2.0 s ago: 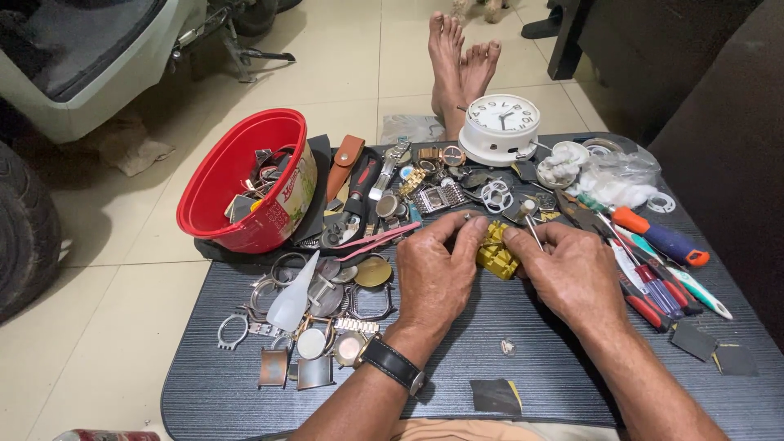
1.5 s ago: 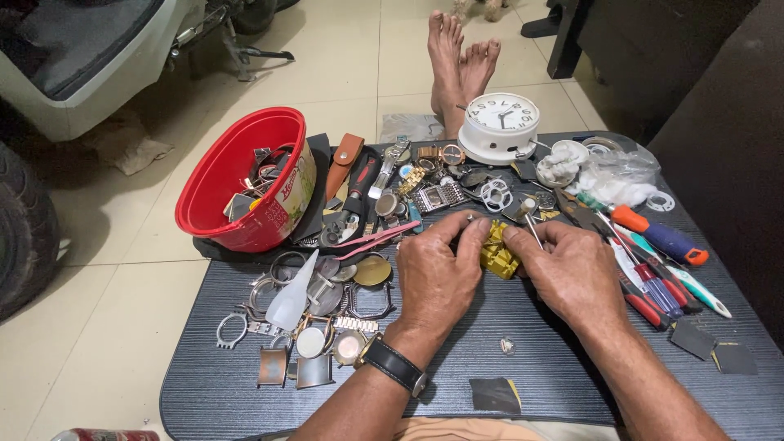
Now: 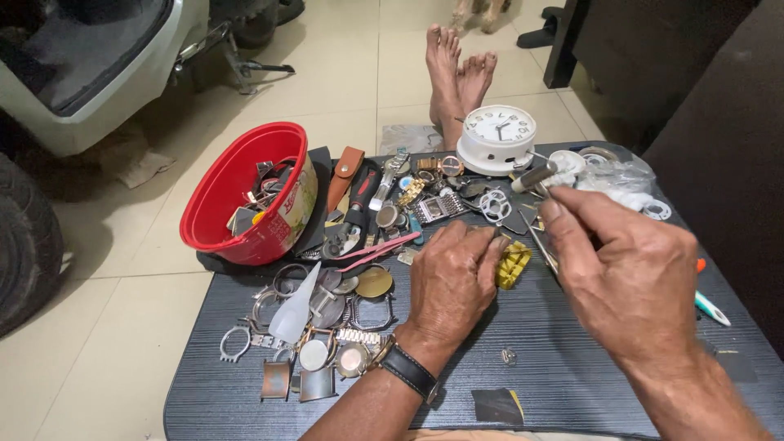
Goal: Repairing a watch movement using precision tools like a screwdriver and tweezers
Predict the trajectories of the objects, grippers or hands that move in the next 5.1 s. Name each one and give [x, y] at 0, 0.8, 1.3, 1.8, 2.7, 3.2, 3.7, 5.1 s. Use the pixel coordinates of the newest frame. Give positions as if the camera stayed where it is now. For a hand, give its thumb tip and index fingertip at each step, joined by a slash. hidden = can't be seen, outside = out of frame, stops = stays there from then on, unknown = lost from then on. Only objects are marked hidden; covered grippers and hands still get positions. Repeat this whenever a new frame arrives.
small watchmaker's hammer: [544, 187] [543, 188] [546, 194] [516, 237] [539, 241] [532, 247] [532, 250] [537, 246]
left hand: [496, 244]/[495, 239] [496, 243]/[495, 236] [497, 246]/[496, 242] [495, 249]/[500, 238] [471, 234]/[481, 232] [471, 238]/[482, 236] [472, 238]/[483, 237] [480, 236]/[487, 235]
right hand: [558, 211]/[553, 191] [555, 210]/[547, 197] [553, 216]/[547, 205] [534, 254]/[526, 250] [510, 256]/[523, 254] [505, 266]/[523, 253] stops

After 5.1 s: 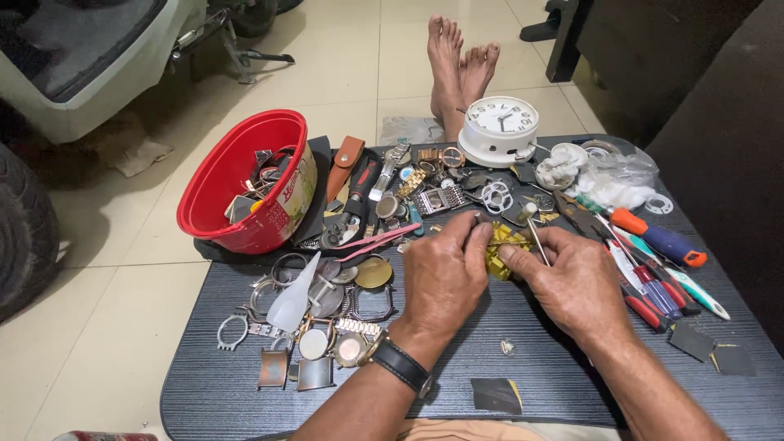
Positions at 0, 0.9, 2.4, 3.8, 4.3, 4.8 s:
small watchmaker's hammer: [537, 236] [510, 223] [583, 199] [560, 200] stops
thin steel pin punch: [477, 219] [493, 221] [493, 217] [496, 222] stops
left hand: [480, 226]/[486, 225] [487, 234]/[489, 223] [492, 235]/[491, 225] stops
right hand: [508, 258]/[521, 247] [527, 237]/[522, 232] [563, 223]/[582, 196] [578, 240]/[577, 243] [578, 244]/[575, 250] [571, 245]/[562, 251]

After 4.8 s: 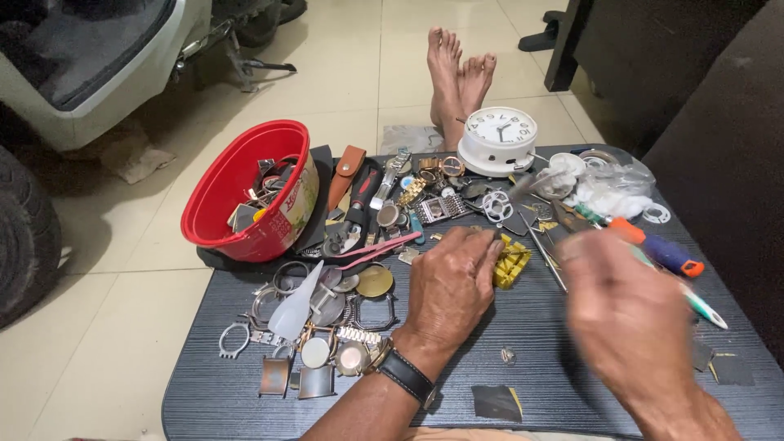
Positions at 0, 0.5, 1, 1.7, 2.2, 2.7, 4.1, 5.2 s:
small watchmaker's hammer: [557, 211] [545, 219] [526, 227] stops
yellow watch band holder block: [510, 262] [507, 259] [493, 259] [488, 258] [488, 258] [490, 259] [492, 261] [507, 260]
thin steel pin punch: [497, 233] [494, 228] [479, 225] [459, 221] [461, 222] [461, 224] [473, 227] [502, 227]
left hand: [493, 248]/[494, 239] [489, 245]/[490, 242] [471, 236]/[479, 231] [462, 234]/[474, 231] [462, 234]/[472, 233] [464, 236]/[475, 237] [480, 236]/[488, 233] [500, 242]/[497, 238]
right hand: [571, 253]/[563, 259] [551, 249]/[545, 259] [511, 259]/[518, 261] [508, 257]/[512, 258] [506, 257]/[509, 258] [501, 260]/[514, 252] [507, 262]/[511, 254] [538, 258]/[531, 260]

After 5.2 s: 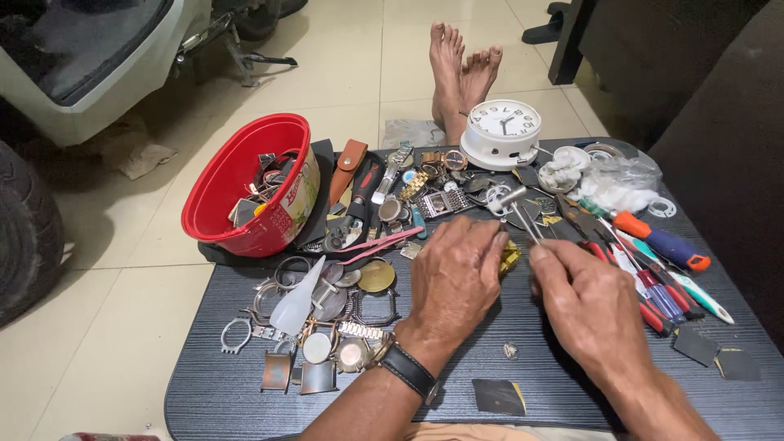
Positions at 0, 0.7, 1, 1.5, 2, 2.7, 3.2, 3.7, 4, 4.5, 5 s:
small watchmaker's hammer: [526, 223] [548, 216] [560, 207] [565, 203] [515, 220] [519, 219] [526, 216] [526, 215] [526, 219] stops
yellow watch band holder block: [507, 256] [508, 258] [509, 257] [507, 258] [503, 267] [491, 259] [494, 258] [492, 256] stops
thin steel pin punch: [502, 223] [504, 225] [505, 224] [505, 226] hidden hidden [468, 224] [461, 220] [460, 222] [450, 224] [455, 244]
left hand: [501, 239]/[497, 235] [500, 243]/[499, 234] [501, 245]/[500, 237] [500, 245]/[499, 236] [502, 245]/[500, 237] [464, 220]/[471, 214] [472, 233]/[476, 230] [464, 232]/[466, 214] [464, 235]/[465, 210] [454, 232]/[461, 207] [460, 263]/[459, 221]
right hand: [539, 254]/[531, 256] [572, 258]/[569, 234] [584, 253]/[581, 221] [590, 247]/[589, 210] [513, 262]/[506, 249] [514, 257]/[509, 250] [518, 252]/[511, 253] [521, 257]/[511, 248] [512, 265]/[512, 252] [510, 260]/[513, 251] [514, 257]/[518, 252]

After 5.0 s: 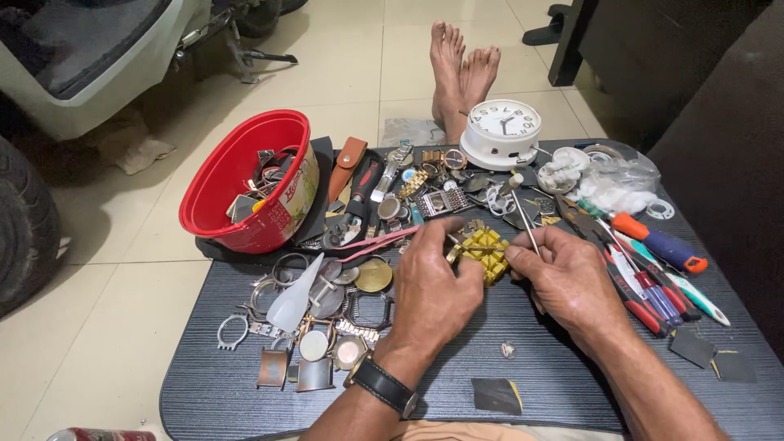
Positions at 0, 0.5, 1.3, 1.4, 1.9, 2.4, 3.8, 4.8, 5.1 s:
small watchmaker's hammer: [526, 220] [522, 222] [521, 225] [521, 225] [529, 215] [528, 215] [509, 222] stops
yellow watch band holder block: [486, 255] [482, 255] [480, 256] [481, 257] [493, 257] [498, 254] [488, 261] [491, 273] [491, 273]
gold metal-band wristwatch: [475, 247] [473, 249] [473, 246] [474, 248] [484, 245] [484, 243] [478, 239] [472, 245] [459, 247]
left hand: [459, 261]/[459, 219] [444, 255]/[460, 220] [445, 254]/[462, 223] [444, 254]/[461, 222] [456, 255]/[473, 224] [463, 254]/[474, 219] [461, 243]/[470, 214] [482, 263]/[465, 221] [473, 252]/[460, 217]
right hand: [513, 255]/[517, 250] [509, 257]/[514, 250] [507, 258]/[510, 252] [510, 259]/[512, 253] [517, 238]/[514, 239] [505, 246]/[512, 235] [483, 262]/[498, 238] [498, 252]/[505, 239] [498, 255]/[506, 237]

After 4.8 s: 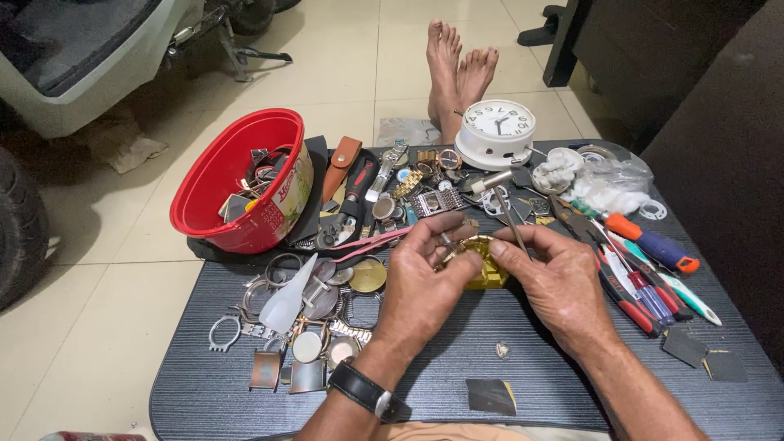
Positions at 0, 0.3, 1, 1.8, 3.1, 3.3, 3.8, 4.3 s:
small watchmaker's hammer: [510, 219] [511, 219] [498, 218] [499, 209] [521, 209] [522, 211] [521, 214] [520, 207]
thin steel pin punch: [445, 239] hidden hidden hidden [425, 227] [425, 223] [440, 225] hidden
left hand: [477, 261]/[461, 219] [469, 250]/[456, 215] [475, 257]/[466, 225] [469, 250]/[461, 222] [431, 233]/[445, 204] [431, 241]/[403, 188] [448, 234]/[458, 221] [474, 245]/[464, 222]
right hand: [493, 250]/[501, 238] [493, 254]/[502, 236] [486, 244]/[484, 246] [481, 236]/[479, 237] [492, 243]/[494, 225] [493, 243]/[496, 224] [492, 241]/[498, 225] [524, 213]/[506, 220]

